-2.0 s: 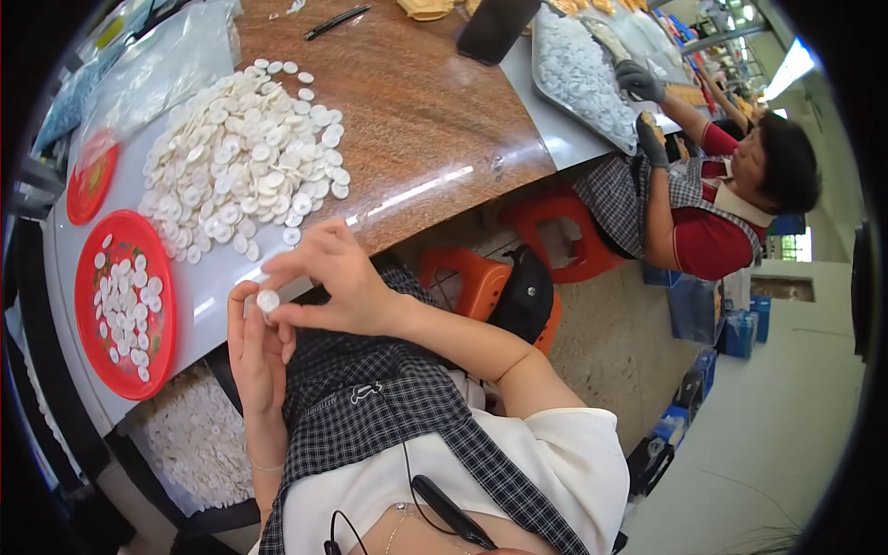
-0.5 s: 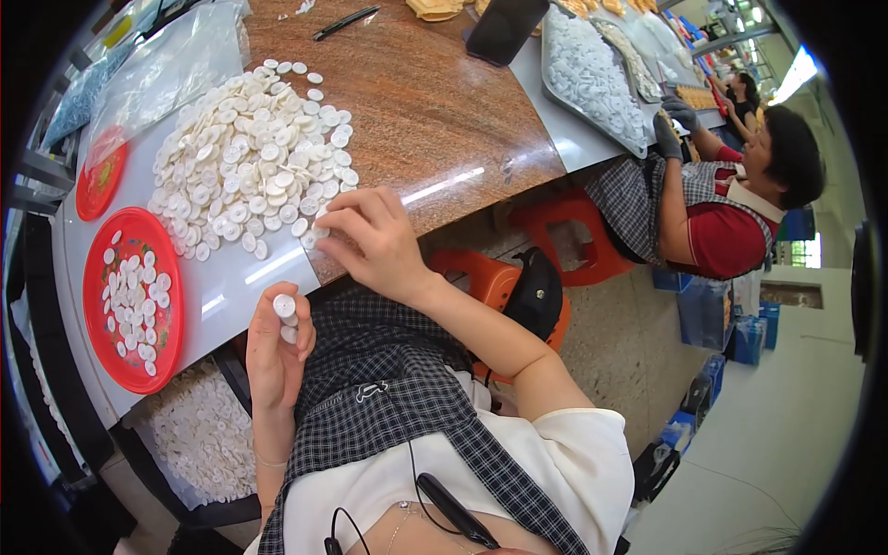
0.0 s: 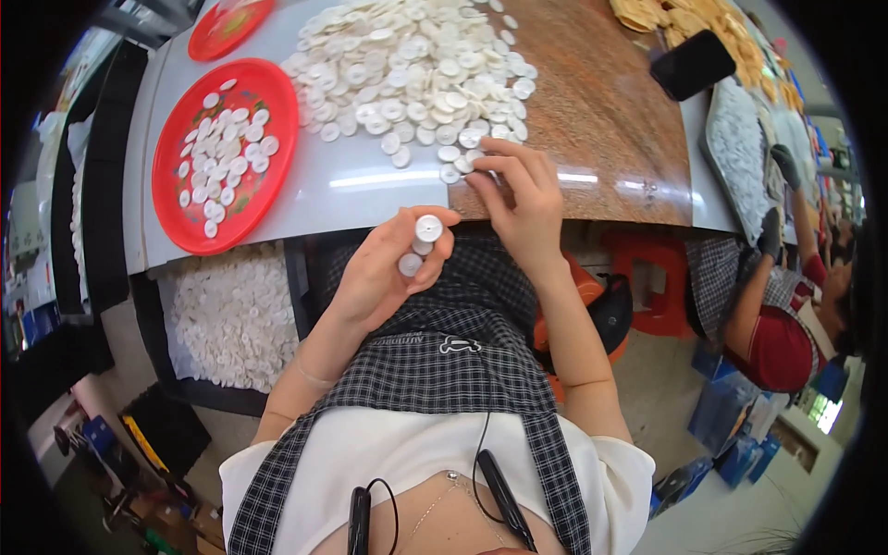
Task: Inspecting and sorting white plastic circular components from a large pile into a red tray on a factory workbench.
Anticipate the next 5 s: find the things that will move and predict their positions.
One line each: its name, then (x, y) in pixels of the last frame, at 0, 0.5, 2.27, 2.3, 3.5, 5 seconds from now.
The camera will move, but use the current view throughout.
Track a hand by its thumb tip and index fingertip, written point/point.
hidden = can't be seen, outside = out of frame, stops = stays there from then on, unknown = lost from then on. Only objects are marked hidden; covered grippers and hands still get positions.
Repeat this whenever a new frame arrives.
handful of white plastic discs: (413, 258) (402, 258) (393, 236) (394, 237) (406, 237) (416, 240)
white plastic disc: (465, 164) (464, 165) (420, 224) (420, 224) hidden hidden
white plastic disc: hidden hidden (458, 213) (456, 216) (433, 225) hidden
white plastic disc: hidden hidden (496, 168) (496, 168) hidden (462, 235)
left hand: (400, 207)/(454, 217) (387, 209)/(443, 217) (417, 237)/(428, 224) (416, 237)/(428, 223) (439, 241)/(437, 209) (464, 257)/(457, 215)
right hand: (478, 179)/(484, 164) (467, 185)/(478, 168) (464, 228)/(464, 220) (465, 225)/(467, 218) (485, 193)/(487, 183) (474, 226)/(498, 182)

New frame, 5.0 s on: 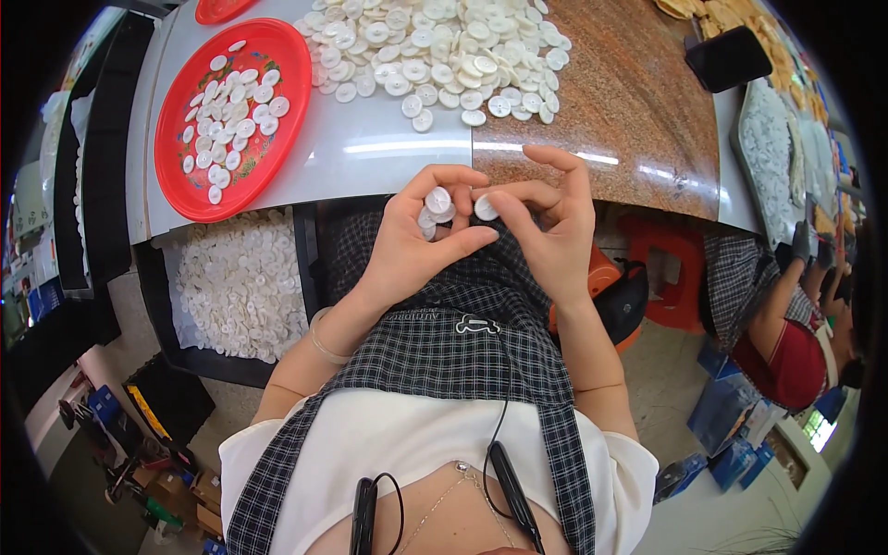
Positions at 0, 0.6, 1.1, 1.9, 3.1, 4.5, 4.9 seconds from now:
handful of white plastic discs: (436, 210) (420, 210) (413, 208) (437, 241) (417, 244) (414, 200) (415, 204)
white plastic disc: (486, 207) (465, 202) (457, 194) hidden hidden hidden hidden
white plastic disc: hidden hidden (543, 112) (543, 112) (453, 208) hidden hidden
white plastic disc: hidden hidden hidden hidden (507, 155) (436, 195) hidden
white plastic disc: hidden hidden hidden hidden (538, 116) hidden (450, 194)
left hand: (486, 231)/(482, 185) (472, 225)/(468, 187) (459, 215)/(456, 176) (445, 183)/(499, 206) (438, 202)/(478, 205) (459, 212)/(458, 174) (427, 182)/(465, 180)
right hand: (499, 198)/(526, 153) (535, 141)/(534, 124) (521, 162)/(517, 150) (463, 214)/(527, 114) (519, 161)/(523, 146) (522, 156)/(528, 145) (470, 209)/(480, 212)

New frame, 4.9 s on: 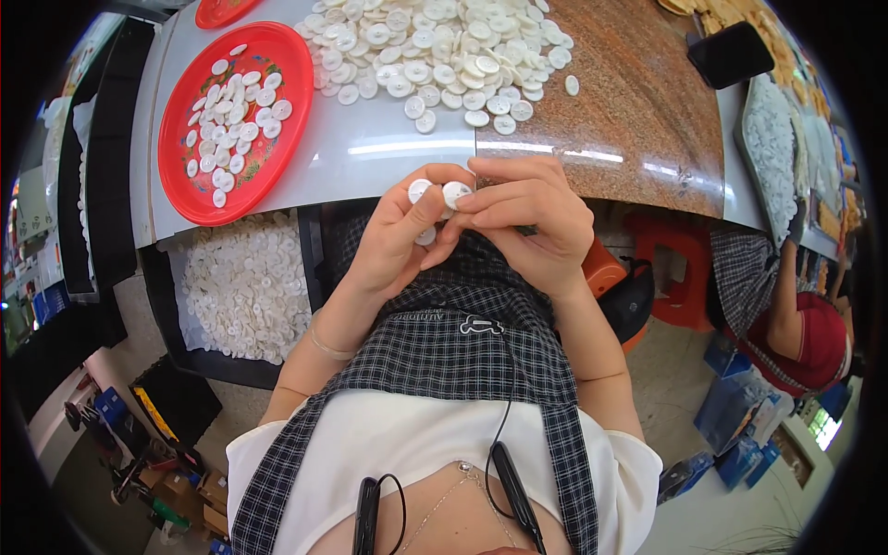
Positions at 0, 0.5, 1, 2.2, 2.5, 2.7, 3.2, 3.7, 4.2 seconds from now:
handful of white plastic discs: (422, 205) (411, 205) (409, 194) (406, 191) (367, 192) (362, 206) (391, 220) (400, 232) (406, 246)
white plastic disc: (457, 196) (451, 191) (453, 183) (444, 181) (404, 172) (375, 105) hidden hidden hidden
white plastic disc: hidden hidden hidden hidden hidden hidden (428, 123) (434, 127) (422, 187)
left hand: (434, 183)/(472, 181) (431, 185)/(463, 173) (438, 181)/(459, 165) (428, 164)/(458, 163) (381, 162)/(412, 155) (364, 164)/(397, 160) (385, 173)/(414, 181) (397, 176)/(429, 198) (402, 195)/(455, 188)
right hand: (477, 210)/(487, 213) (510, 145)/(514, 134) (479, 187)/(486, 170) (468, 181)/(487, 158) (415, 167)/(426, 140) (377, 113)/(383, 83) (459, 112)/(462, 96) (450, 147)/(445, 130) (463, 177)/(464, 157)

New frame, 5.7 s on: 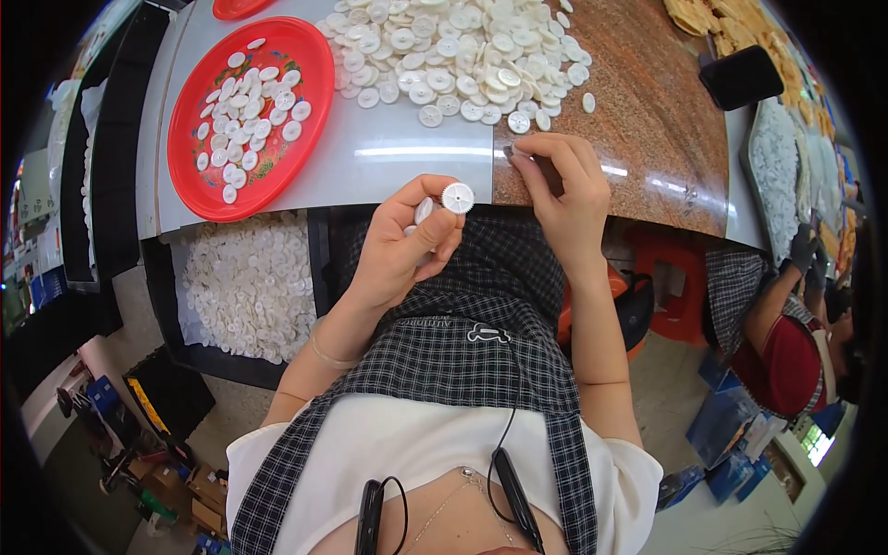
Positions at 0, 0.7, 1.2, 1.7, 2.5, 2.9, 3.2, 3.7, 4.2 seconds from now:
handful of white plastic discs: (422, 214) (409, 200) (388, 201) (316, 168) (388, 199) (390, 206) (391, 209) (194, 185) (417, 243)
white plastic disc: (509, 151) (450, 193) (428, 188) (343, 138) hidden hidden hidden hidden hidden
white plastic disc: (430, 117) (430, 117) (429, 128) (465, 159) (422, 182) (426, 189) (430, 194) hidden hidden
white plastic disc: hidden hidden hidden hidden hidden hidden (462, 155) (469, 163) (448, 189)
left hand: (447, 209)/(461, 192) (456, 214)/(456, 171) (432, 213)/(432, 164) (343, 154)/(334, 112) (452, 203)/(437, 179) (458, 216)/(436, 194) (463, 219)/(437, 196) (231, 136)/(195, 116) (415, 177)/(475, 196)
right hand: (525, 159)/(528, 146) (455, 202)/(460, 178) (455, 162)/(438, 142) (484, 177)/(477, 170) (472, 167)/(465, 142) (458, 165)/(450, 137) (475, 174)/(472, 163) (479, 176)/(479, 163) (449, 213)/(515, 107)

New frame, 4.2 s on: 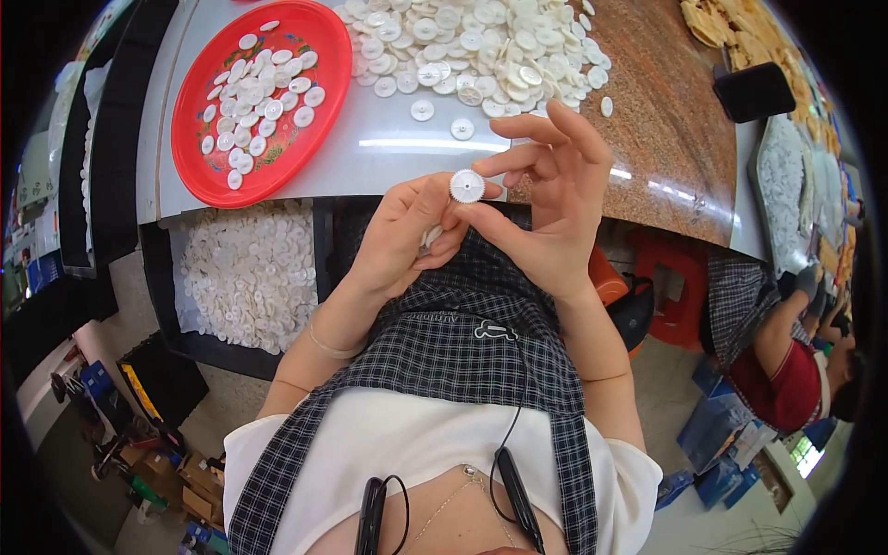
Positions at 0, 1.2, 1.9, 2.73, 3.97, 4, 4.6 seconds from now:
handful of white plastic discs: (430, 239) (407, 232) (408, 201) (408, 207) (417, 205) (412, 208) hidden
white plastic disc: (462, 129) (425, 171) hidden hidden hidden hidden hidden
white plastic disc: (422, 110) (422, 110) (422, 110) (444, 200) hidden hidden hidden
white plastic disc: hidden hidden hidden (541, 121) (460, 195) (451, 199) hidden
left hand: (432, 171)/(490, 193) (401, 169)/(453, 166) (462, 216)/(455, 169) (455, 224)/(456, 179) (464, 221)/(455, 181) (453, 223)/(447, 183) (245, 272)/(220, 253)
right hand: (466, 210)/(542, 106) (477, 208)/(467, 173) (480, 169)/(486, 139) (478, 213)/(466, 192) (532, 147)/(539, 132) (530, 148)/(537, 133) (537, 143)/(546, 126)

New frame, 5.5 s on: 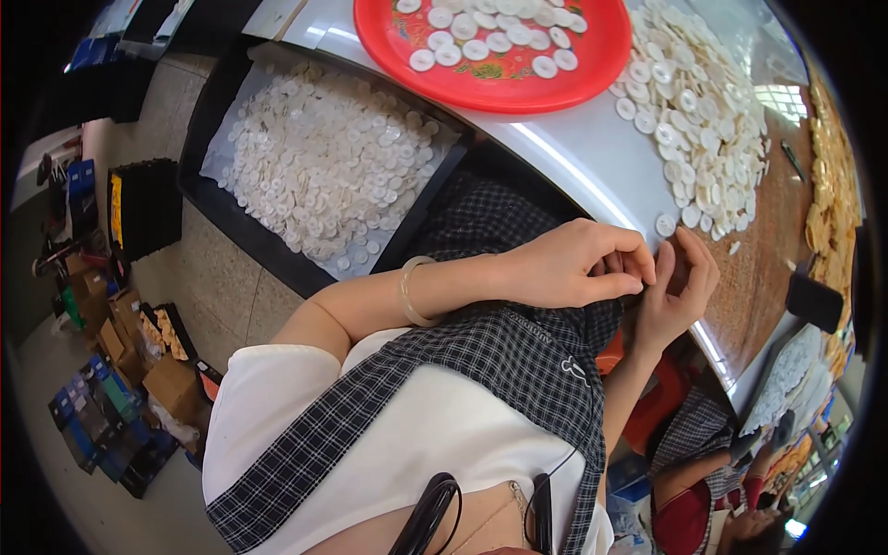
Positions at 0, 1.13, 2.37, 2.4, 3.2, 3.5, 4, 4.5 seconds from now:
white plastic disc: (666, 225) (648, 248) (608, 220) (607, 219) hidden hidden hidden hidden
white plastic disc: hidden hidden (677, 224) (682, 227) (636, 240) (636, 240) (630, 216) hidden
left hand: (634, 293)/(643, 283) (637, 267)/(647, 232) (634, 231)/(650, 221) (633, 229)/(648, 222) (623, 228)/(632, 227) (623, 230)/(630, 230) (618, 197)/(625, 192) (578, 147)/(593, 123)
right hand: (673, 247)/(682, 234) (639, 261)/(651, 258) (662, 239)/(673, 236) (663, 243)/(677, 241) (625, 253)/(656, 238) (625, 254)/(654, 234) (632, 244)/(659, 226) (655, 226)/(675, 214)

